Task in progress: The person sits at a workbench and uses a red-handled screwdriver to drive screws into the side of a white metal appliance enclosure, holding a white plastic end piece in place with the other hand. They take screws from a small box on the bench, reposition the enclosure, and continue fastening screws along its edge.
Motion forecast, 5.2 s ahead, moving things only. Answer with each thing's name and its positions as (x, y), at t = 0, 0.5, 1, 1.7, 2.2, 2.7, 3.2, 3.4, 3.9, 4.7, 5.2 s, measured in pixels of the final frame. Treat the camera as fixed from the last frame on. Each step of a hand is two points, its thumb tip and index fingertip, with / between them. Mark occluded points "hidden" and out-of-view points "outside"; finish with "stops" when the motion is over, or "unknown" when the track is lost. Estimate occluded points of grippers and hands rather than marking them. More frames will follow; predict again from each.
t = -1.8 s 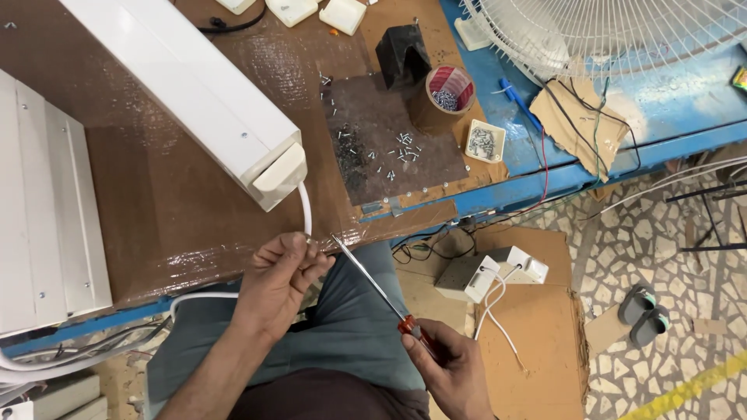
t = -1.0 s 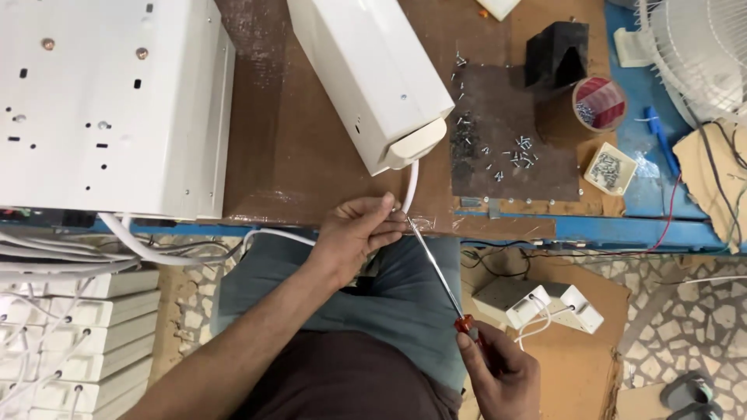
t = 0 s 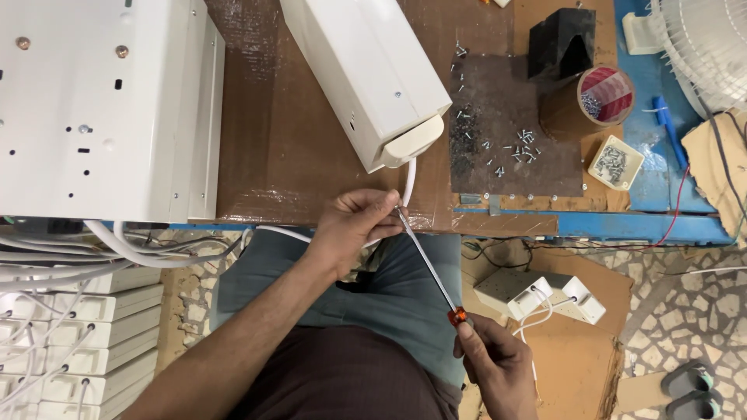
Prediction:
red-handled screwdriver: (447, 297) (439, 279) (447, 275) (457, 277) (469, 269) (497, 268) (624, 329) (686, 357) (655, 341) (542, 276) (510, 280)
small silver screw: (397, 205) (386, 178) (404, 170) (405, 176) (421, 175) hidden hidden hidden hidden hidden hidden
left hand: (388, 196)/(396, 204) (372, 177)/(394, 174) (361, 175)/(389, 166) (386, 196)/(407, 164) (394, 199)/(406, 168) (399, 193)/(410, 163) (390, 181)/(400, 158) (393, 181)/(402, 153) (398, 186)/(407, 161) stops
right hand: (464, 330)/(461, 320) (450, 316)/(450, 303) (456, 310)/(454, 299) (477, 308)/(459, 308) (495, 289)/(472, 293) (518, 287)/(501, 294) (651, 353)/(620, 358) (711, 375)/(687, 377) (664, 371)/(667, 359) (532, 293)/(554, 279) (507, 305)/(521, 292)

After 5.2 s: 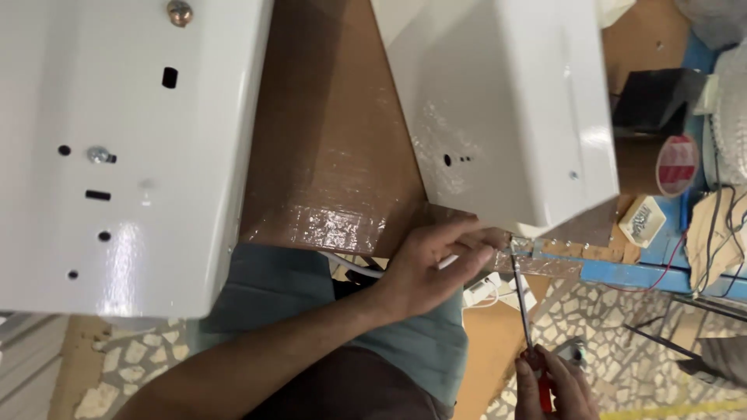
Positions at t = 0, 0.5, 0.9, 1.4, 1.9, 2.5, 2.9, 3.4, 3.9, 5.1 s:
red-handled screwdriver: (528, 335) (524, 339) (542, 236) (545, 227) stops
small white box of screws: (642, 220) (642, 220) (642, 220) (642, 220) (647, 215) (646, 226) (619, 226) (521, 300) (537, 291) (532, 289)
small silver screw: hidden hidden (510, 291) (511, 307) (511, 302) (499, 295) (501, 287) hidden hidden hidden
left hand: (486, 258)/(498, 228) (489, 258)/(496, 251) (503, 304)/(507, 290) (506, 312)/(508, 297) (505, 309)/(505, 296) (498, 302)/(497, 290) (499, 293)/(499, 279) (545, 317)/(551, 301) (518, 300)/(524, 260) (514, 297)/(520, 254)
right hand: (523, 363)/(538, 351) (526, 366)/(543, 352) (543, 255)/(560, 246) (670, 229)/(673, 220) (639, 220)/(641, 216) (652, 229)/(669, 223) (646, 221)/(646, 224) (550, 292)/(543, 271) (560, 282)/(550, 254) (559, 288)/(546, 252)

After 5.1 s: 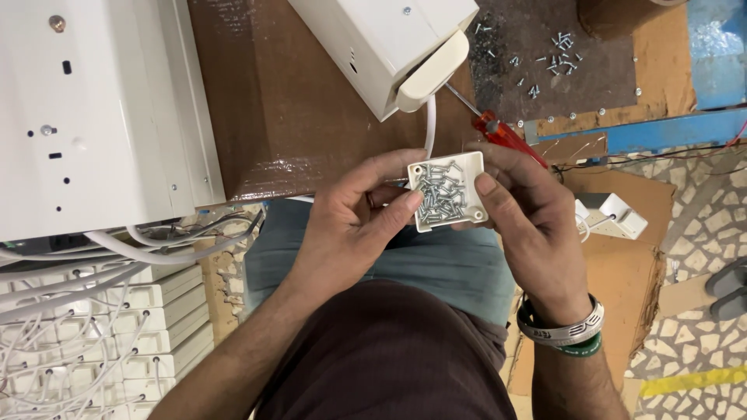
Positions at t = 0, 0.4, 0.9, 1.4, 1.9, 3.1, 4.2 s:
small white box of screws: (448, 190) (446, 192) (445, 194) (442, 188) (449, 185) (633, 124) (694, 73)
small silver screw: hidden hidden hidden hidden hidden (440, 210) (419, 183)
left hand: (417, 201)/(421, 157) (417, 202)/(422, 161) (414, 203)/(421, 162) (449, 218)/(446, 200) (442, 216)/(439, 208) (427, 218)/(431, 204) (402, 186)/(411, 181)
right hand: (488, 182)/(475, 151) (485, 183)/(473, 152) (484, 184)/(472, 156) (479, 187)/(473, 153) (472, 187)/(472, 155) (660, 138)/(658, 120) (419, 200)/(430, 174)

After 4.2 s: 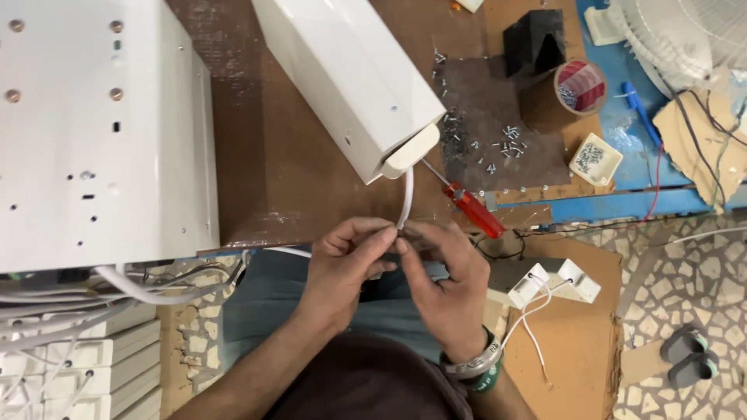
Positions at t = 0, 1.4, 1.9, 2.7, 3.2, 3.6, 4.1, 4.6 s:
red-handled screwdriver: (456, 192) (449, 291) (440, 289) (451, 273) (444, 267) (445, 270) (440, 273) (453, 258)
white plastic end piece: (411, 150) (411, 150) (411, 150) (397, 140) (397, 139) (400, 141) (393, 143) (374, 148)
small silver screw: (399, 231) (365, 187) (367, 191) (393, 168) hidden hidden hidden hidden
left hand: (385, 234)/(392, 229) (352, 187)/(361, 179) (355, 191)/(365, 185) (367, 174)/(387, 170) (377, 157)/(395, 153) (379, 161)/(400, 158) (382, 157)/(395, 145) (377, 153)/(381, 143)
right hand: (400, 244)/(409, 224) (463, 324)/(478, 289) (457, 323)/(459, 292) (461, 304)/(467, 275) (452, 293)/(460, 265) (452, 293)/(467, 265) (448, 295)/(464, 268) (466, 276)/(469, 249)

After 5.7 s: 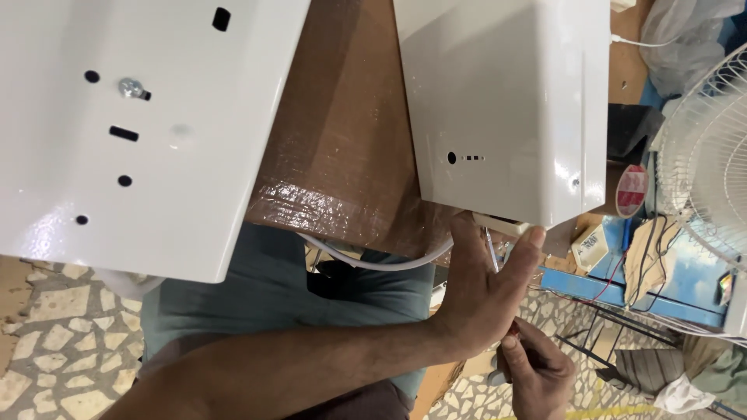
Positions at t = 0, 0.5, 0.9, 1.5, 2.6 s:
red-handled screwdriver: (511, 321) (502, 320) (501, 326) (507, 336) (518, 349)
white plastic end piece: (504, 226) (510, 231) (544, 219) (551, 223) (544, 223)
left hand: (538, 242)/(507, 221) (552, 240)/(518, 196) (557, 235)/(534, 216) (570, 245)/(541, 217) (564, 240)/(536, 219)
right hand: (508, 339)/(509, 321) (505, 346)/(507, 327) (499, 356)/(517, 337) (508, 362)/(521, 345) (519, 383)/(511, 359)

